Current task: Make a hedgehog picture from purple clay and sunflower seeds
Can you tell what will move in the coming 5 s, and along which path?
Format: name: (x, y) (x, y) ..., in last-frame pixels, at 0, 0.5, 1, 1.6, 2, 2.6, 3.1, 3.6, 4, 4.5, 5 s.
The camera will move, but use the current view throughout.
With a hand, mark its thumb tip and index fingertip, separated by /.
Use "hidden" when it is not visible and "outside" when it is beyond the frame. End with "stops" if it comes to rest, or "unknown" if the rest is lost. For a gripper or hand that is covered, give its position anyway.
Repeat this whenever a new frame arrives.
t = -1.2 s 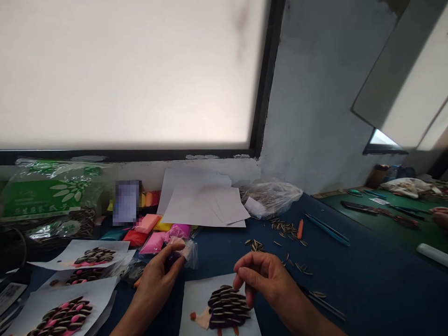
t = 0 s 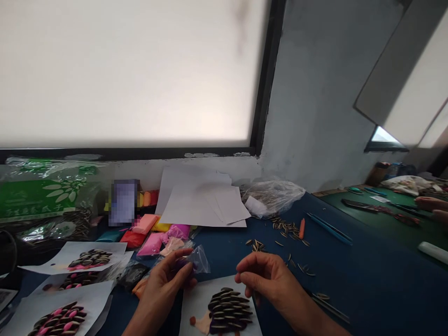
small clear bag of purple clay: (195, 261) (193, 257) (193, 257) (193, 258) (194, 259) (194, 259) (194, 259) (194, 259) (193, 259) (211, 270) (219, 280)
left hand: (196, 260)/(193, 250) (194, 257)/(191, 247) (196, 259)/(192, 246) (197, 259)/(191, 247) (197, 259)/(192, 247) (197, 259)/(191, 248) (198, 259)/(192, 247) (197, 259)/(192, 247) (197, 260)/(191, 248) (211, 274)/(210, 263) (220, 286)/(220, 270)
right hand: (235, 271)/(236, 273) (232, 274)/(242, 291) (231, 280)/(239, 296) (232, 289)/(230, 298) (231, 293)/(227, 301) (228, 293)/(219, 298) (230, 297)/(222, 299) (230, 292)/(220, 299) (232, 292)/(225, 299) (232, 277)/(227, 283) (232, 289)/(221, 288)

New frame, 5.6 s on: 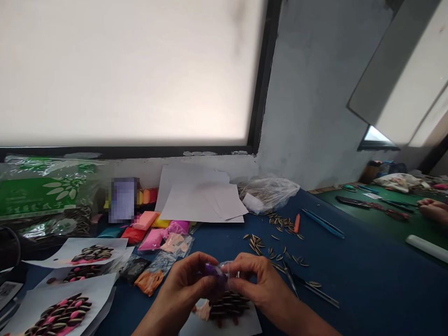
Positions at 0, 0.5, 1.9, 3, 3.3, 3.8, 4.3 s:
small clear bag of purple clay: (218, 273) (218, 274) (217, 268) (190, 252) stops
left hand: (221, 276)/(218, 267) (218, 272)/(215, 265) (220, 270)/(210, 264) (193, 253)/(192, 244) stops
right hand: (226, 281)/(217, 277) (224, 282)/(215, 281) (226, 275)/(231, 279) (235, 253)/(230, 256) (237, 260)/(230, 257) (236, 254)/(242, 272) (233, 261)/(239, 275)

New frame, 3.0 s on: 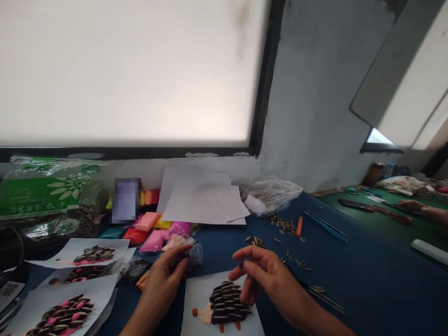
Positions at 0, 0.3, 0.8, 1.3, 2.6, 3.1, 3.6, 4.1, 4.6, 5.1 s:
small clear bag of purple clay: (192, 254) (192, 253) (192, 253) (191, 250) (200, 250) stops
small pinch of purple clay: (242, 265) hidden hidden hidden (232, 280) (232, 286) hidden hidden hidden hidden
left hand: (195, 255)/(194, 246) (193, 255)/(192, 246) (194, 255)/(192, 246) (196, 256)/(191, 245) (238, 278)/(236, 299) (242, 286)/(232, 305) (221, 270)/(221, 269) (215, 255)/(206, 270) (216, 256)/(205, 275) (218, 258)/(209, 276)
right hand: (238, 256)/(232, 259) (239, 263)/(232, 260) (238, 257)/(245, 275) (236, 264)/(242, 279) (232, 282)/(232, 290) (238, 296)/(235, 304) (249, 282)/(246, 291) (234, 269)/(250, 290) (234, 273)/(248, 288) (233, 278)/(248, 292)

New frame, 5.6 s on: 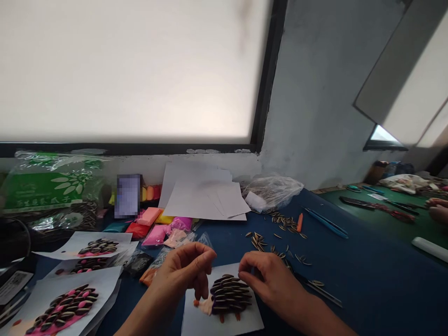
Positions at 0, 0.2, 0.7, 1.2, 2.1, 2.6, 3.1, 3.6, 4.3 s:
small clear bag of purple clay: (203, 241) (203, 241) (203, 241) (203, 241) (203, 241) (203, 241) (199, 247) stops
left hand: (218, 248)/(211, 262) (218, 249)/(214, 264) (221, 256)/(219, 261) (226, 267)/(222, 255) (215, 256)/(214, 254) (200, 253)/(203, 253) (185, 254)/(194, 249) (187, 255)/(196, 252) (189, 255)/(197, 245)
right hand: (241, 273)/(240, 283) (241, 278)/(236, 285) (236, 278)/(232, 283) (232, 282)/(225, 275) (232, 298)/(225, 304) (237, 292)/(223, 297) (233, 291)/(226, 298) (230, 289)/(226, 296) (241, 265)/(237, 271)

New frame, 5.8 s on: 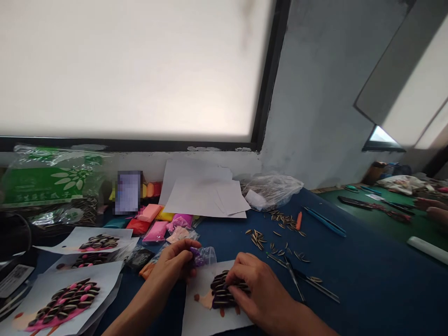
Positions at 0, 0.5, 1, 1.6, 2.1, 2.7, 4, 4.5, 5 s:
small clear bag of purple clay: (202, 257) (202, 257) (203, 258) (203, 258) (203, 257) (210, 253) (223, 262) (223, 263) (223, 259)
left hand: (196, 254)/(198, 246) (198, 254)/(200, 247) (198, 254)/(200, 246) (199, 255)/(200, 247) (198, 255)/(200, 247) (205, 250)/(206, 244) (224, 276)/(220, 253) (226, 269)/(218, 261) (227, 263)/(225, 268)
right hand: (234, 288)/(227, 291) (232, 286)/(228, 293) (235, 284)/(230, 290) (239, 293)/(229, 297) (233, 288)/(226, 295) (235, 264)/(232, 273) (241, 262)/(229, 277) (231, 268)/(237, 279) (237, 264)/(236, 271)

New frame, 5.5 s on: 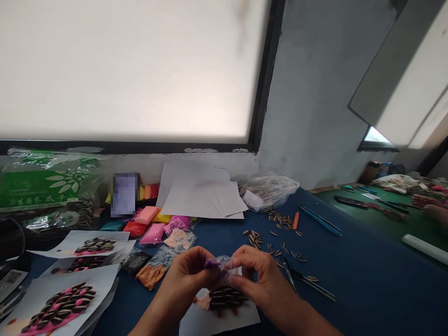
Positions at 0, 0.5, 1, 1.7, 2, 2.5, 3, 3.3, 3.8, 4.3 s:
small clear bag of purple clay: (218, 266) (217, 265) (216, 268) (218, 267) (216, 266) (215, 265) (182, 241) (183, 242) (212, 246) (224, 260)
left hand: (223, 267)/(214, 270) (226, 263)/(216, 272) (231, 272)/(211, 273) (232, 276)/(218, 273) (226, 272)/(214, 270) (226, 269)/(211, 270) (176, 244)/(179, 234) (171, 244)/(177, 229) (209, 247)/(205, 253) (226, 270)/(222, 265)
right hand: (228, 278)/(221, 276) (228, 276)/(220, 279) (227, 278)/(218, 284) (228, 279)/(225, 289) (226, 275)/(215, 286) (232, 277)/(228, 282) (240, 271)/(236, 284) (224, 271)/(226, 274) (240, 243)/(233, 246) (235, 249)/(247, 265)

